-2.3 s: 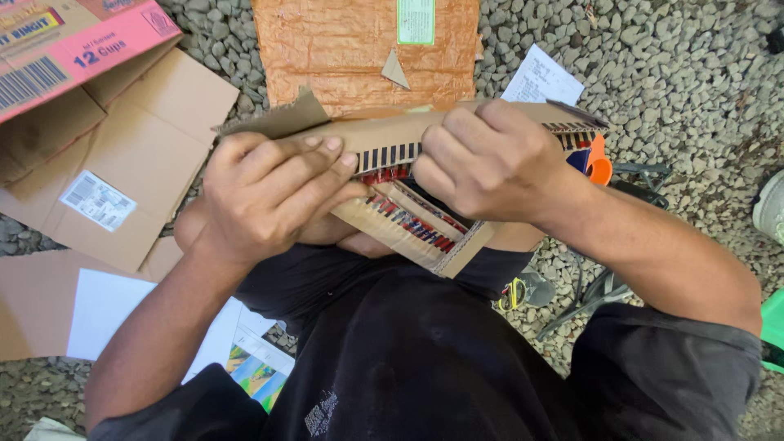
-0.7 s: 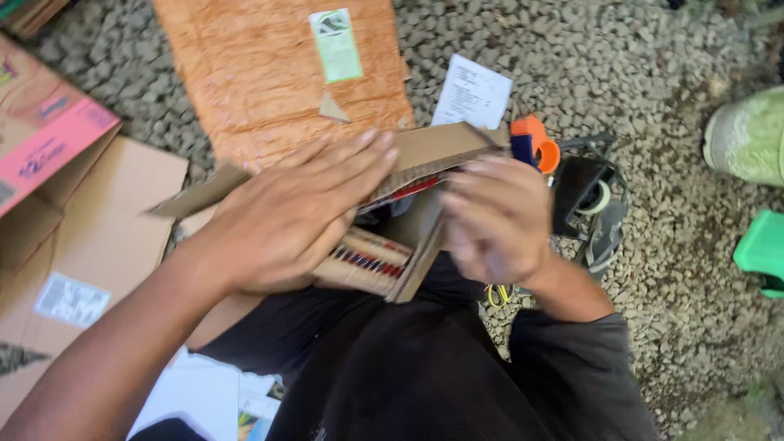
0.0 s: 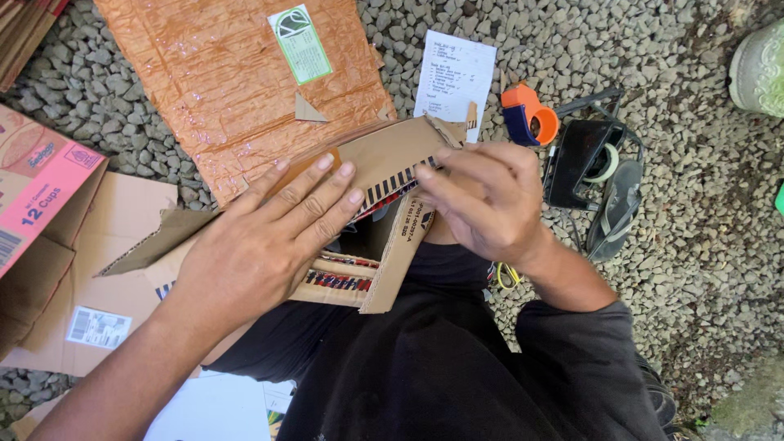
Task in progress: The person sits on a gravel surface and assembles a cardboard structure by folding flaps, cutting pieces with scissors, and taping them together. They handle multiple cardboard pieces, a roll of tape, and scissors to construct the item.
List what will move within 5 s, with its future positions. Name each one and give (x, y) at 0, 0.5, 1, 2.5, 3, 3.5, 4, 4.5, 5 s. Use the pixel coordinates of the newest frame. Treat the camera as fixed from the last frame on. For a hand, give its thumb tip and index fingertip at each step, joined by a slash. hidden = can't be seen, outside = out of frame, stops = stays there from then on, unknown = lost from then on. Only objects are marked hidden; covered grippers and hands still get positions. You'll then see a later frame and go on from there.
triangular cardboard box: (361, 220) (324, 199) (316, 175) hidden hidden (255, 179) (297, 154) (300, 146) (298, 158)
yellow-handled scissors: (503, 274) (503, 274) hidden hidden (500, 272) (544, 272) (532, 228) (457, 179) (345, 110)
left hand: (319, 243)/(354, 186) (291, 221)/(307, 153) (283, 188)/(278, 118) unknown
right hand: (425, 196)/(433, 175) (386, 145)/(405, 110) (348, 190)/(382, 92) (470, 237)/(489, 217) (481, 261)/(506, 242) (542, 253)/(541, 252) (519, 213)/(525, 204) (455, 187)/(456, 152) (321, 84)/(334, 66)

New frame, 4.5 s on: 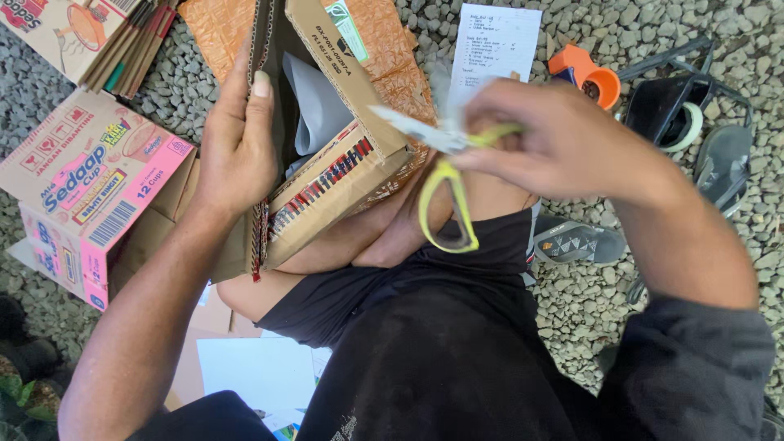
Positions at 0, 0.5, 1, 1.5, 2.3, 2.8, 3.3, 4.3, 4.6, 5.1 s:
triangular cardboard box: (321, 135) (319, 147) (317, 161) (333, 171) (312, 197) (331, 132) (332, 147) (318, 164) (322, 172) (321, 172)
yellow-handled scissors: (451, 153) (337, 89) (331, 85) (326, 106) (319, 136) (310, 199) (561, 213) (543, 252) stops
left hand: (265, 80)/(253, 26) (262, 84)/(254, 35) (257, 93)/(259, 49) (265, 84)/(268, 47) (256, 86)/(278, 81) (259, 65)/(277, 83) (269, 73)/(254, 21) (275, 111)/(251, 46) (269, 111)/(266, 58) (287, 115)/(274, 59)
right hand: (472, 170)/(475, 133) (335, 73)/(353, 57) (328, 76)/(347, 57) unknown

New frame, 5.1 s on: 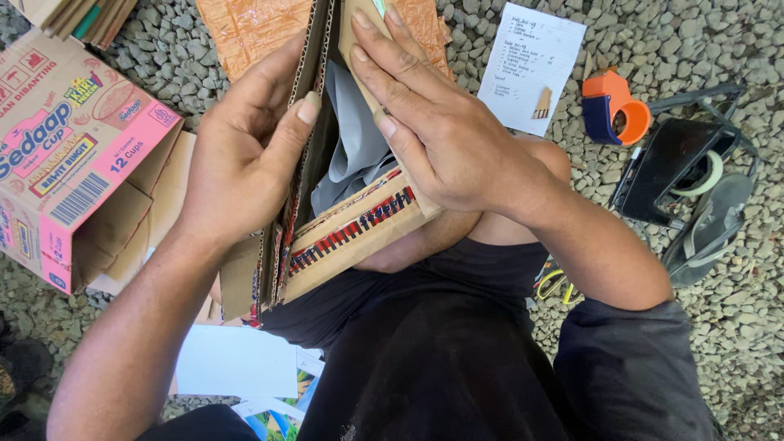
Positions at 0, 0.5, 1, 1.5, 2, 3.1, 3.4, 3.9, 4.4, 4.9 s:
triangular cardboard box: (343, 172) (357, 172) (362, 166) (355, 169) (357, 173) (359, 187) (359, 181) (358, 177) stops
left hand: (314, 106)/(304, 36) (347, 105)/(297, 22) (359, 101)/(376, 11) (360, 101)/outside (361, 115)/outside (339, 144)/(338, 3) (338, 141)/(323, 4) (358, 147)/outside (286, 80)/(311, 12) (336, 83)/(311, 1)
right hand: (389, 115)/(352, 54) (397, 109)/(368, 63) (417, 101)/(385, 61) (414, 95)/(372, 16) (401, 99)/(353, 55) (364, 104)/(364, 62) (368, 96)/(380, 73) (408, 109)/(360, 66) (406, 116)/(344, 69) (402, 111)/(347, 64)

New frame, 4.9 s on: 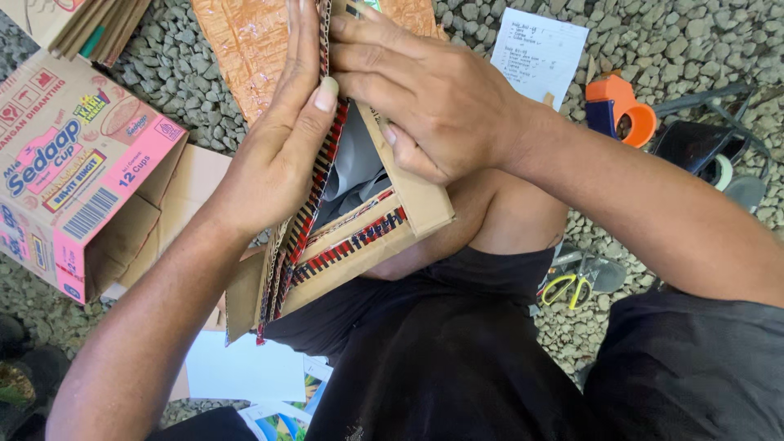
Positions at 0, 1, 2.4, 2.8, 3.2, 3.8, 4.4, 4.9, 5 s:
triangular cardboard box: (349, 184) (345, 186) (358, 163) (364, 157) (369, 172) (397, 150) (413, 132) (425, 111) (416, 115)
left hand: (328, 90)/(303, 8) (348, 131)/(324, 86) (374, 102)/outside (400, 89)/outside (437, 87)/outside (473, 55)/outside (508, 35)/outside outside outside
right hand: (397, 115)/(339, 70) (352, 69)/(345, 49) (414, 75)/(360, 38) (432, 59)/(383, 30) (415, 208)/(368, 168) (405, 236)/(357, 198) (407, 252)/(375, 221) (409, 231)/(378, 221) (401, 236)/(374, 221)

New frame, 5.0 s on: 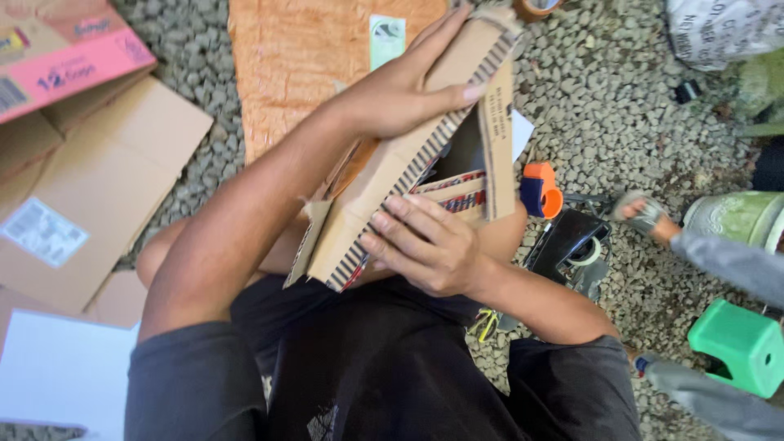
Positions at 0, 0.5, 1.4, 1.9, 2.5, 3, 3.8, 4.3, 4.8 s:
triangular cardboard box: (429, 159) (417, 180) (426, 154) (437, 169) (433, 171) (406, 162) (389, 138) (375, 143) (373, 152)
left hand: (490, 95)/outside (462, 114)/(495, 36) (376, 26)/outside (403, 258)/(381, 196) (379, 310)/(401, 248) (356, 237)/(342, 125) (395, 160)/(365, 57) (422, 160)/outside (423, 164)/outside
right hand: (379, 254)/(366, 235) (463, 171)/(482, 109) (464, 96)/(500, 32) (496, 99)/(531, 35) (478, 108)/(513, 48) (446, 95)/(454, 68) (383, 57)/outside (397, 38)/outside (397, 62)/outside

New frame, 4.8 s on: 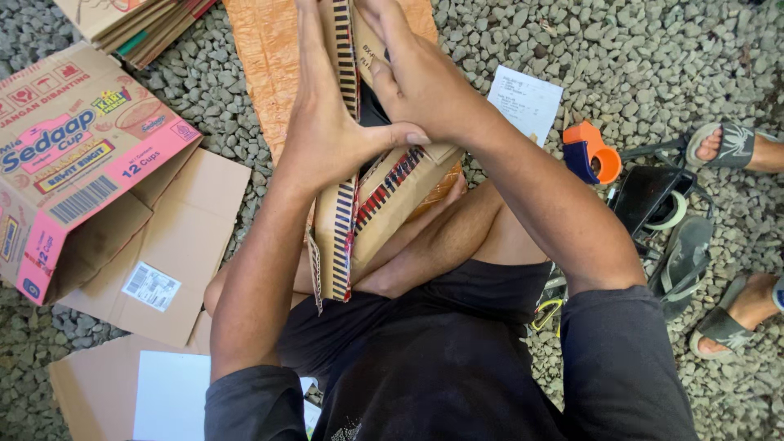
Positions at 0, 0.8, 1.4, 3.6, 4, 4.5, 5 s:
triangular cardboard box: (374, 153) (369, 203) (381, 170) hidden hidden (318, 148) (381, 126)
left hand: (424, 151)/outside (411, 205)/(330, 44) (420, 135)/(348, 14) (372, 155)/(292, 159) (374, 195)/(320, 184) (376, 242)/(317, 221) (405, 248)/(378, 215)
right hand: (377, 62)/outside (374, 129)/(361, 38) (379, 80)/(363, 3) unknown

